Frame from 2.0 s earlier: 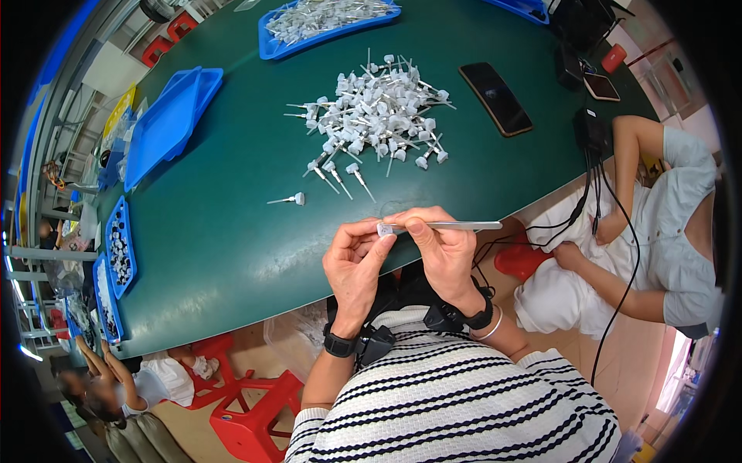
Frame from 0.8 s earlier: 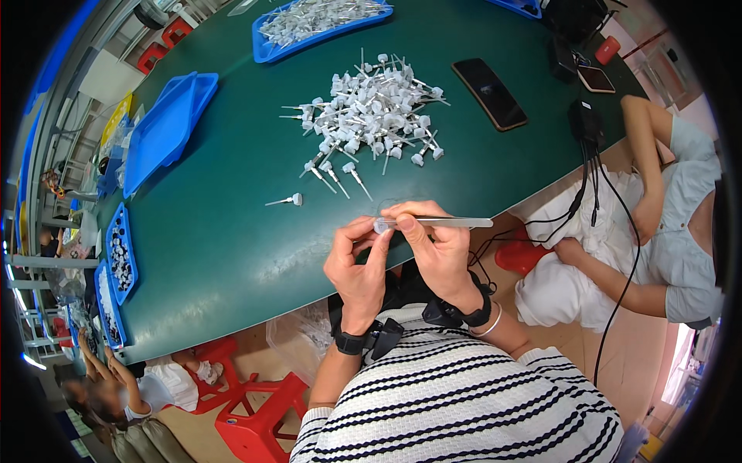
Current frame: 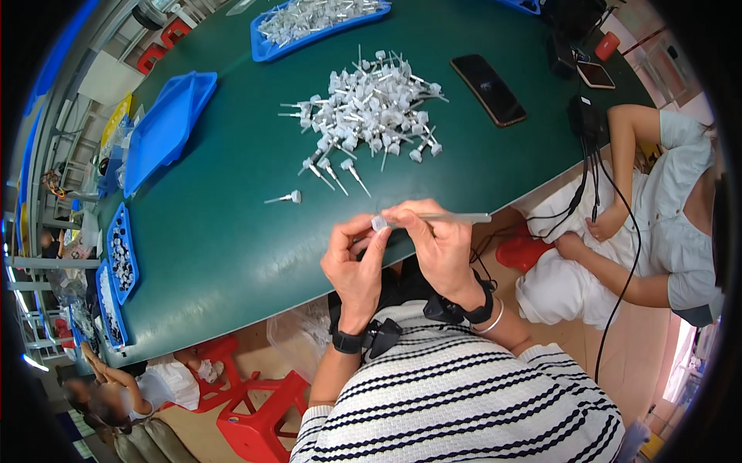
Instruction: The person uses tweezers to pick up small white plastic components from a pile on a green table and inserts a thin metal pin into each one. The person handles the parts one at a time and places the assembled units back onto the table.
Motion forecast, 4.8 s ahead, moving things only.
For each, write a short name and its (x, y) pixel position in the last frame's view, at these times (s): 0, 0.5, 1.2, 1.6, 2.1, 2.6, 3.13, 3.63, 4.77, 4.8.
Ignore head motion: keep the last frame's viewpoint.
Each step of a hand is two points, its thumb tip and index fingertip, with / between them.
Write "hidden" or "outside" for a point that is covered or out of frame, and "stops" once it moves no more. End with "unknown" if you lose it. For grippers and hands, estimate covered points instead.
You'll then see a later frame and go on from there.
metal tweezers: (443, 218) (432, 221) (435, 217) (442, 216) (446, 214) (439, 207) (431, 221) (435, 222) (441, 233) (441, 234)
white plastic component with pin: (379, 223) (379, 225) (379, 224) (370, 224) (348, 244) hidden hidden hidden hidden hidden
white plastic component with pin: (292, 197) (292, 197) (292, 197) (292, 197) (292, 197) (292, 197) (336, 224) (355, 235) (373, 234) (373, 234)
left hand: (384, 230)/(371, 220) (385, 232)/(371, 221) (384, 232)/(367, 217) (375, 228)/(363, 208) (353, 248)/(345, 232) (268, 250)/(265, 237) (324, 231)/(321, 228) (344, 237)/(342, 231) (367, 243)/(368, 227) (367, 244)/(367, 227)
right hand: (401, 214)/(395, 210) (390, 218)/(390, 217) (392, 217)/(393, 216) (399, 214)/(395, 212) (407, 214)/(401, 211) (406, 209)/(399, 206) (392, 226)/(382, 223) (397, 223)/(386, 220) (402, 231)/(391, 225) (401, 232)/(390, 225)

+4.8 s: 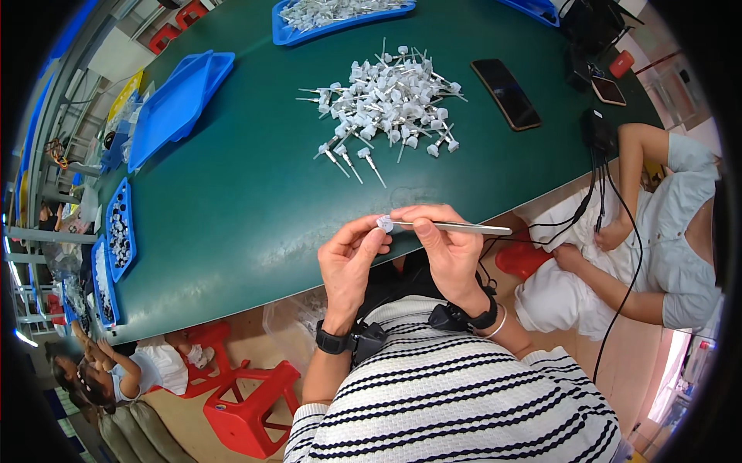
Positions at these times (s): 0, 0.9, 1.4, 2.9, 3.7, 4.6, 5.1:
metal tweezers: (456, 227) (447, 233) (448, 228) (447, 226) (446, 222) (443, 221) (438, 220)
right hand: (417, 221)/(405, 214) (406, 226)/(396, 217) (406, 223)/(395, 216) (403, 223)/(393, 219) (405, 219)/(395, 212) (401, 216)/(399, 214) (398, 220)/(394, 216)

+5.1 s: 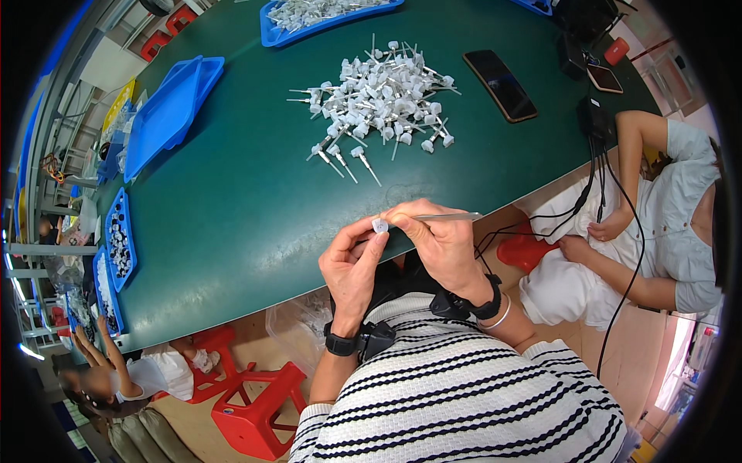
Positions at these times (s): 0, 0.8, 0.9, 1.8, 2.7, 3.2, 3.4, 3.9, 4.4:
metal tweezers: (436, 218) (426, 215) (424, 214) (444, 218) (423, 168) (418, 166) (418, 166) (418, 166) hidden
white plastic component with pin: (380, 226) (376, 223) (375, 224) (358, 232) hidden hidden hidden hidden hidden
pink-framed eyeglasses: hidden hidden hidden hidden hidden hidden hidden (244, 339) (326, 254)
left hand: (382, 236)/(374, 217) (377, 234)/(364, 219) (377, 234)/(363, 219) (361, 241)/(355, 220) (226, 379)/(222, 341) unknown
right hand: (395, 219)/(390, 215) (387, 217)/(384, 214) (384, 218)/(382, 214) (402, 223)/(395, 213) (436, 172)/(440, 159) unknown

